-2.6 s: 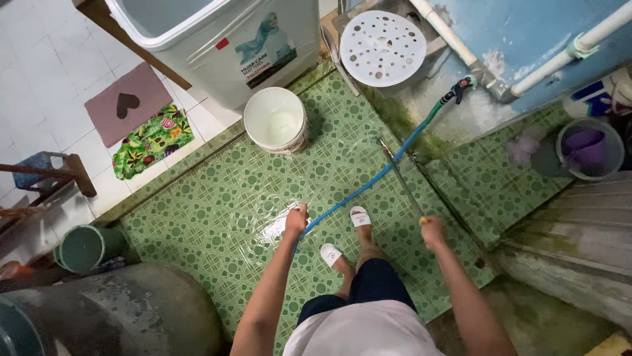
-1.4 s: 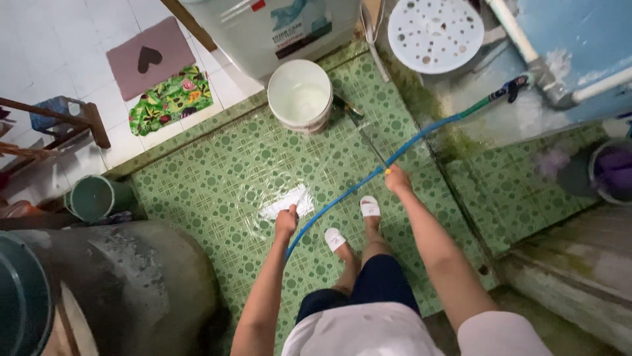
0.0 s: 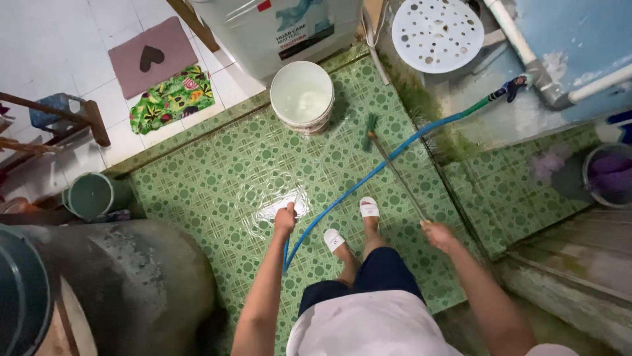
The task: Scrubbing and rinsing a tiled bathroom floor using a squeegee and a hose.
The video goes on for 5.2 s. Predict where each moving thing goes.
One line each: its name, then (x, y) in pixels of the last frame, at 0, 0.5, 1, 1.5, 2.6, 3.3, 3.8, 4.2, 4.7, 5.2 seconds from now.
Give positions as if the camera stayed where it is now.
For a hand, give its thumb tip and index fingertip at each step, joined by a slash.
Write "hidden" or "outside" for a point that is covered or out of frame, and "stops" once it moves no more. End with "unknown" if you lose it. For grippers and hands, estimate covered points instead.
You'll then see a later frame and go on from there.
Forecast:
long-handled green floor scrubber: (397, 176) (380, 140) (373, 108) (408, 176) (419, 176) (398, 211) (452, 240) (460, 229) (429, 170) (479, 262)
blue water hose: (380, 167) (383, 150) (388, 146) (391, 141) (401, 140) (387, 168) (400, 167) (409, 163) (403, 164) (402, 168)
left hand: (291, 201)/(297, 214) (299, 189)/(303, 201) (303, 185)/(307, 198) (308, 179)/(312, 192) (321, 181)/(322, 195) (300, 226)/(302, 234) (324, 227)/(321, 229) (351, 223)/(347, 222) (356, 210)/(356, 226) (349, 213)/(349, 227)
right hand: (421, 222)/(425, 229) (402, 184)/(407, 179) (394, 152)/(395, 143) (445, 224)/(450, 228) (449, 229)/(450, 218) (435, 262)/(435, 256) (516, 319)/(518, 314) (503, 292)/(505, 292) (453, 214)/(453, 203) (523, 336)/(520, 323)

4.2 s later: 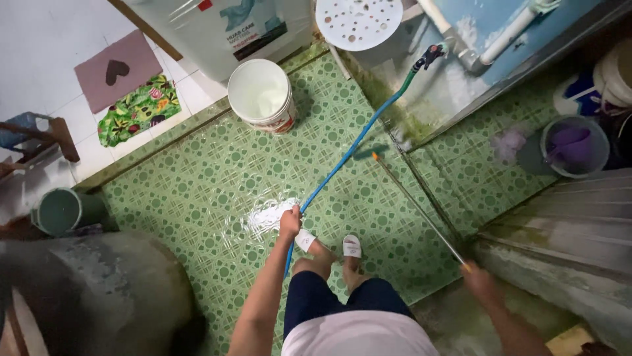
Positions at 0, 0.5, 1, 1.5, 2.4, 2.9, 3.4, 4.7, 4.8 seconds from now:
long-handled green floor scrubber: (418, 209) (383, 152) (442, 241) (385, 171) (368, 198) (293, 183) (326, 194) (271, 191) (256, 191)
blue water hose: (355, 144) (353, 147) (352, 151) (345, 164) (323, 173) (298, 186) (293, 177) (301, 187) (301, 195)
left hand: (302, 209)/(301, 210) (309, 197)/(312, 213) (302, 200)/(305, 215) (287, 212)/(292, 226) (232, 223)/(245, 234) (211, 260)/(225, 267) (212, 262)/(226, 266) (285, 317)/(298, 310) (289, 321)/(303, 312)
right hand: (462, 266)/(466, 268) (409, 193)/(409, 183) (486, 310)/(484, 298) (412, 213)/(411, 203) (423, 242)/(420, 229) (331, 214)/(330, 208) (381, 209)/(380, 199) (315, 169)/(312, 166) (293, 175)/(292, 173)

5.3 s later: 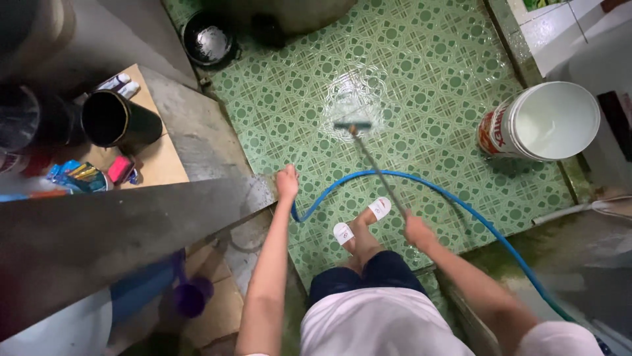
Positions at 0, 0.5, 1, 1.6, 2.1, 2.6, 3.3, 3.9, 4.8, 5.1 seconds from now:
long-handled green floor scrubber: (379, 173) (376, 171) (355, 164) (348, 150) (344, 141) (340, 160) (326, 182) (309, 250) (327, 303) (326, 306)
blue water hose: (425, 182) (431, 195) (461, 223) (437, 190) (379, 196) (392, 206) (396, 240) (406, 240) (371, 243) (371, 249)
left hand: (290, 163)/(297, 177) (299, 174)/(304, 187) (358, 162)/(362, 178) (333, 146)/(352, 156) (357, 139)/(369, 149) (358, 136)/(366, 140) (330, 183)/(332, 181) (325, 274)/(327, 279) (333, 312)/(338, 311) (340, 309)/(342, 310)
right hand: (404, 233)/(406, 211) (409, 210)/(412, 206) (363, 183)/(361, 187) (349, 178)/(348, 168) (353, 159)/(357, 143) (365, 168)/(364, 142) (340, 208)/(358, 214) (339, 193)/(366, 201) (358, 213)/(351, 210) (332, 209)/(358, 210)

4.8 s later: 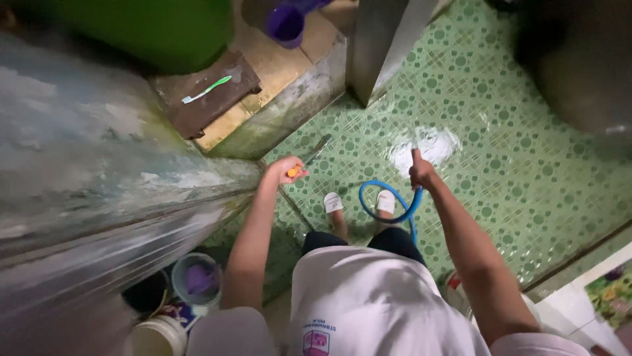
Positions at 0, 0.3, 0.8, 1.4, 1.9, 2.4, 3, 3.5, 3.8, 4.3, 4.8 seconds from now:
long-handled green floor scrubber: (310, 157) (308, 158) (308, 168) (301, 173) (304, 159) (317, 145) (318, 123) (314, 127) (314, 132) (311, 138) (321, 133)
blue water hose: (380, 185) (380, 185) (383, 186) (377, 190) (374, 191) (365, 190) (360, 179) (367, 177) stops
left hand: (304, 165)/(305, 170) (309, 170)/(308, 173) (306, 193)/(302, 195) (298, 198)/(295, 200) (296, 189)/(296, 186) (298, 180)/(297, 169) (300, 139)/(296, 141) (290, 146)/(288, 147) (291, 154)/(281, 158) (289, 165)/(279, 172) (306, 156)/(298, 160)
right hand: (410, 166)/(410, 158) (412, 140)/(419, 164) (401, 144)/(413, 162) (400, 149)/(410, 170) (398, 154)/(408, 176) (390, 147)/(395, 171) (388, 141)/(388, 166) (388, 144)/(388, 170) (386, 149)/(389, 158) (381, 142)/(383, 160) (376, 133)/(379, 157)

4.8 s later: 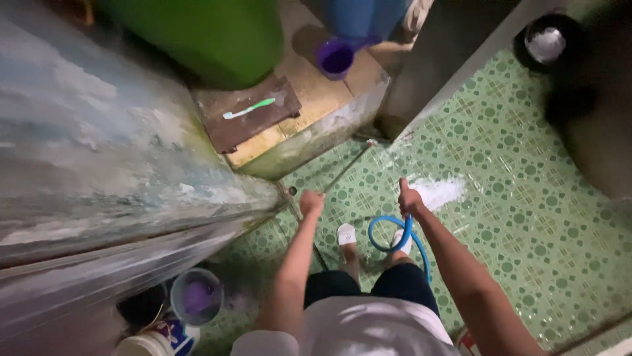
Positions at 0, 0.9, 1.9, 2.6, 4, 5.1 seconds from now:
long-handled green floor scrubber: (346, 169) (313, 194) (303, 199) (285, 197) (303, 186) (332, 195)
blue water hose: (387, 219) (381, 219) (372, 219) (373, 219) (385, 221) (402, 228)
left hand: (328, 190)/(319, 193) (287, 225)/(278, 232) (275, 231)/(268, 237) (258, 218)/(249, 221) (274, 201)/(262, 208) (310, 203)/(305, 200)
right hand: (402, 177)/(403, 201) (392, 179)/(394, 203) (380, 187)/(382, 200) (376, 180)/(381, 203) (408, 167)/(414, 188) (435, 179)/(441, 202)

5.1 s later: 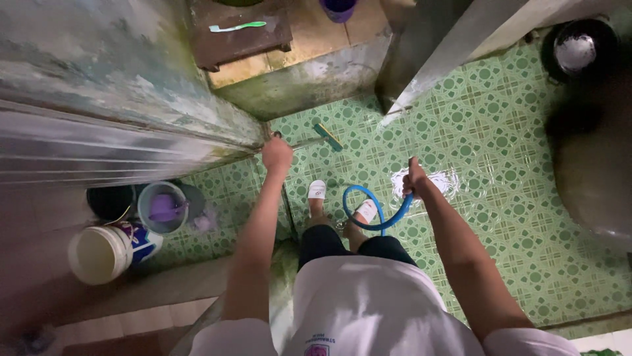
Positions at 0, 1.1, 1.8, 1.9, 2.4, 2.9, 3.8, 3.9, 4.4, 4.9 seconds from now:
long-handled green floor scrubber: (308, 142) (290, 141) (284, 137) (285, 140) (287, 141) (284, 136) (277, 143) (277, 143) (281, 143) (284, 134)
blue water hose: (367, 193) (379, 237) (380, 239) (378, 239) (372, 238) (360, 214) (354, 212) (356, 212) (372, 237) (373, 236)
left hand: (284, 143)/(280, 140) (267, 144)/(258, 151) (255, 135)/(248, 141) (256, 137)/(247, 142) (261, 136)/(253, 142) (259, 126)/(252, 131) (253, 134)/(244, 137) (250, 134)/(243, 138) (256, 132)/(249, 137) (253, 127)/(247, 134)
right hand: (414, 154)/(412, 178) (396, 156)/(400, 175) (392, 171)/(404, 181) (387, 175)/(401, 190) (364, 177)/(377, 181) (348, 183)/(362, 182) (328, 189)/(347, 190) (333, 187)/(349, 186) (381, 182)/(397, 188) (367, 183)/(382, 186)

